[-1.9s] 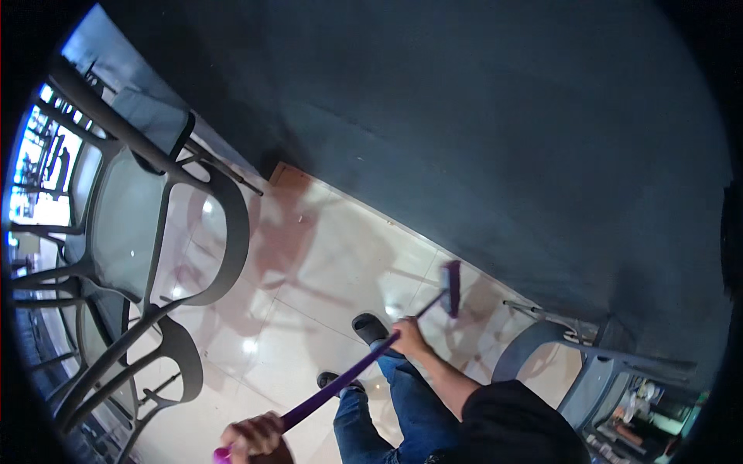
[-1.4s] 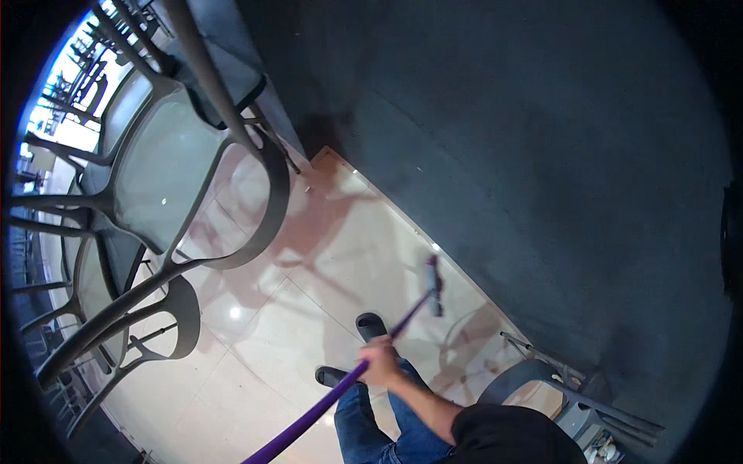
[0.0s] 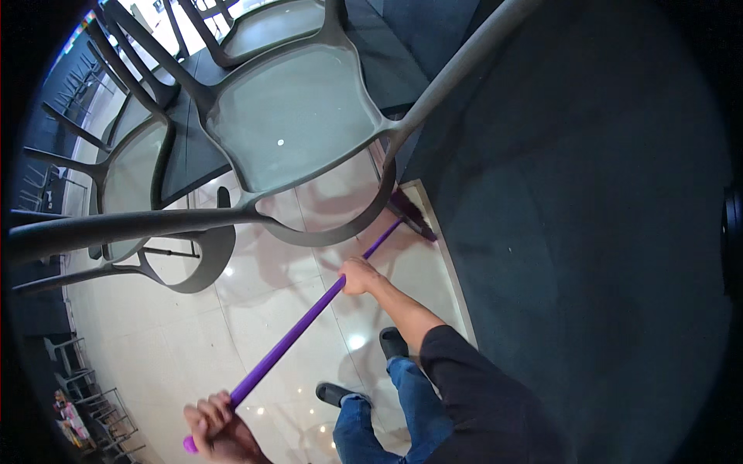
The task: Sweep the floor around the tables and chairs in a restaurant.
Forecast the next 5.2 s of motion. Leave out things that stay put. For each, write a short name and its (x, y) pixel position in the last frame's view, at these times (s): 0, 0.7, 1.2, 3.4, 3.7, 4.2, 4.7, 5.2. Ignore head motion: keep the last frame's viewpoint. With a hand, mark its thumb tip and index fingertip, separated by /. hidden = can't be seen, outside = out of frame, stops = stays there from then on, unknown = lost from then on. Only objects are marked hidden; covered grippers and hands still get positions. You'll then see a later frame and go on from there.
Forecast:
purple broom: (344, 281) (332, 321) (305, 360) (184, 390) (222, 344) (140, 398) (140, 415) (122, 416)
left hand: (199, 417)/(207, 426) outside unknown
right hand: (347, 286)/(350, 282) (319, 359)/(318, 354) (305, 391)/(304, 382) (246, 394)/(245, 387) (274, 326)/(277, 320) (199, 397)/(198, 390) (185, 412)/(185, 408) (160, 410)/(164, 411)

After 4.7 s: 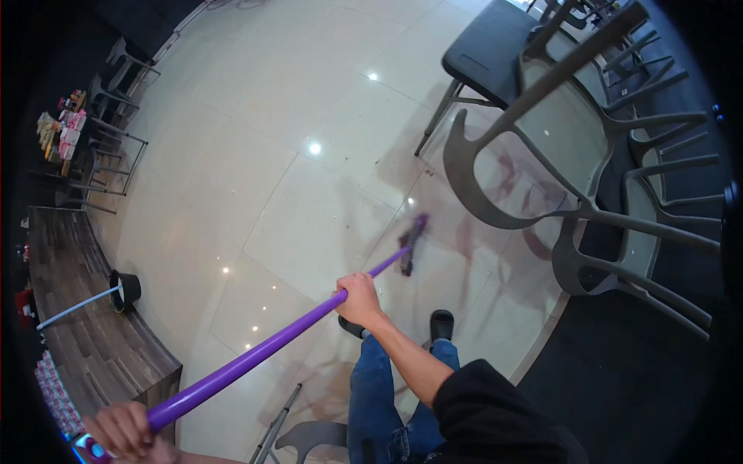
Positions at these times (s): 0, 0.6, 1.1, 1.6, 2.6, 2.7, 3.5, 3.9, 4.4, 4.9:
purple broom: (346, 293) (267, 255) (357, 260) (327, 128) (376, 108) (357, 122) (348, 317) (326, 187) (229, 163) (153, 328)
right hand: (338, 299)/(347, 297) (276, 261)/(286, 269) (365, 281)/(373, 283) (327, 196)/(337, 198) (347, 115)/(348, 121) (361, 103)/(362, 107) (350, 317)/(344, 317) (331, 181)/(326, 188) (243, 190)/(241, 185) (233, 326)/(235, 324)

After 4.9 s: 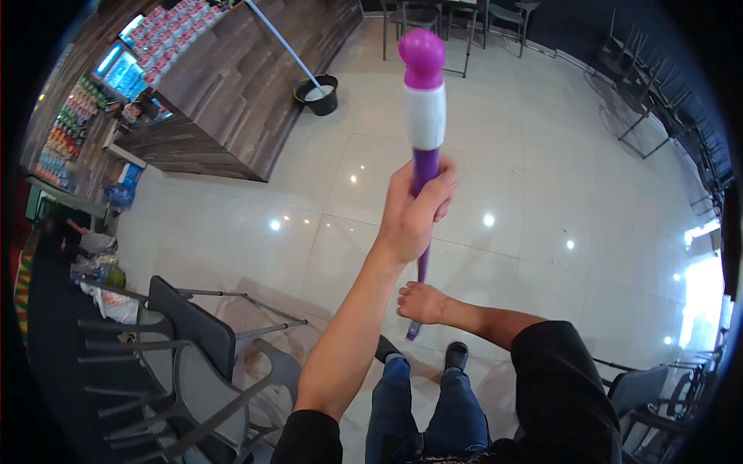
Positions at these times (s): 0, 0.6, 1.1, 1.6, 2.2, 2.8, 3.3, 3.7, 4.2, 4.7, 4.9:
purple broom: (423, 273) (270, 280) (339, 275) (255, 221) (255, 172) (318, 136) (273, 91) (358, 66) (340, 41) (354, 8) (390, 12)
left hand: (438, 177)/(442, 183) (95, 363)/(94, 320) (158, 326)/(165, 323) (195, 204)/(196, 227) (100, 126)/(121, 116) (185, 116)/(183, 130) (232, 40)/(228, 47) (284, 24)/(282, 29) outside outside outside
right hand: (413, 314)/(414, 314) (270, 304)/(275, 304) (362, 301)/(369, 298) (265, 269)/(270, 264) (272, 240)/(276, 235) (345, 197)/(350, 192) (270, 142)/(274, 139) (367, 119)/(372, 118) (342, 86)/(347, 85) (338, 42)/(343, 43) (370, 43)/(375, 44)

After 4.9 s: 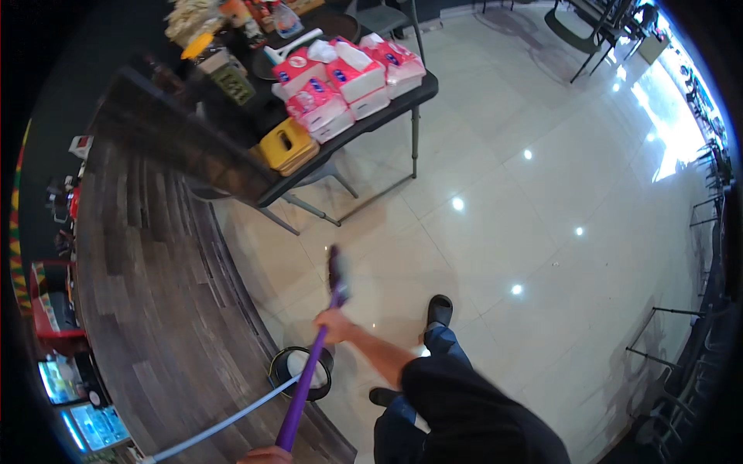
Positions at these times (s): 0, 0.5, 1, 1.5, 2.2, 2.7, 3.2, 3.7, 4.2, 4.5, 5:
purple broom: (324, 331) (358, 251) (439, 190) (423, 178) (572, 263) (591, 319) (632, 216) (577, 208) (553, 176) (555, 145) (550, 127)
left hand: outside outside (346, 156)/(315, 239) (358, 148)/(334, 184) (665, 126)/(637, 155) (693, 196)/(680, 204) unknown
right hand: (318, 342)/(324, 333) (339, 295)/(346, 287) (407, 244)/(413, 239) (393, 226)/(400, 223) (502, 262)/(505, 268) (528, 298)/(529, 303) (608, 188)/(610, 193) (548, 196)/(548, 203) (533, 172)/(536, 184) (536, 142)/(537, 149) (524, 135)/(526, 148)

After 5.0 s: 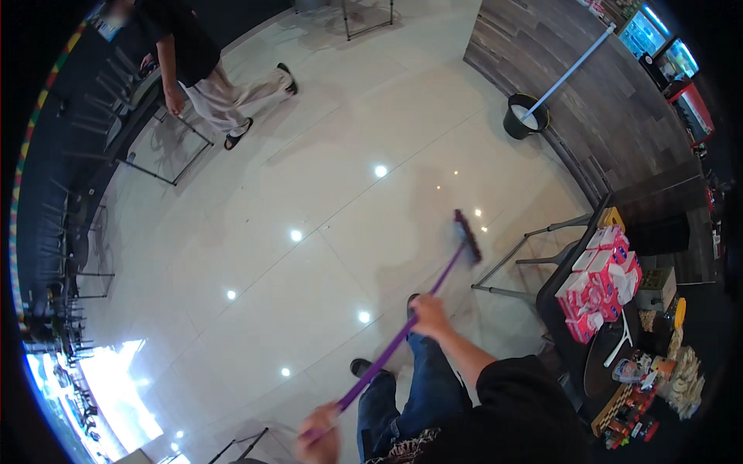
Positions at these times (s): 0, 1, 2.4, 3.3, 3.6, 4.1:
purple broom: (418, 316) (371, 401) (380, 311) (298, 244) (184, 258) (253, 234)
left hand: (311, 435)/(326, 434) outside (306, 412)/(318, 410) (191, 292)/(206, 301) (77, 290)/(105, 314) (154, 279)/(163, 285)
right hand: (414, 322)/(413, 307) (365, 384)/(371, 380) (384, 312)/(384, 302) (325, 262)/(328, 256) (214, 286)/(226, 284) (293, 258)/(292, 251)

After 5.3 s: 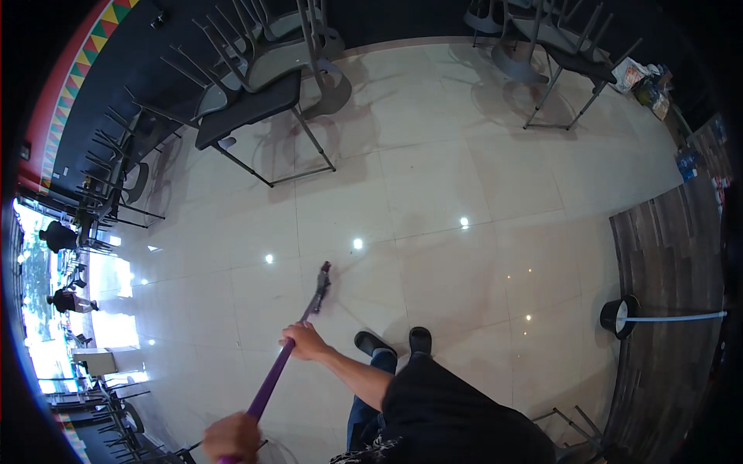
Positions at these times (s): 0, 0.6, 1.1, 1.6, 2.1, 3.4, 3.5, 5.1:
purple broom: (293, 342) (392, 275) (291, 247) (380, 210) (299, 186) (336, 145) (326, 155) (211, 257)
left hand: outside/(248, 458) (280, 301)/(291, 308) (107, 296)/(128, 313) (267, 214)/(278, 228) (154, 202)/(172, 225) (278, 159)/(294, 167) (262, 166)/(279, 175) unknown
right hand: (284, 345)/(290, 342) (399, 294)/(401, 284) (298, 280)/(302, 273) (385, 244)/(386, 238) (298, 235)/(306, 233) (351, 184)/(352, 177) (343, 197)/(343, 192) (207, 271)/(208, 266)

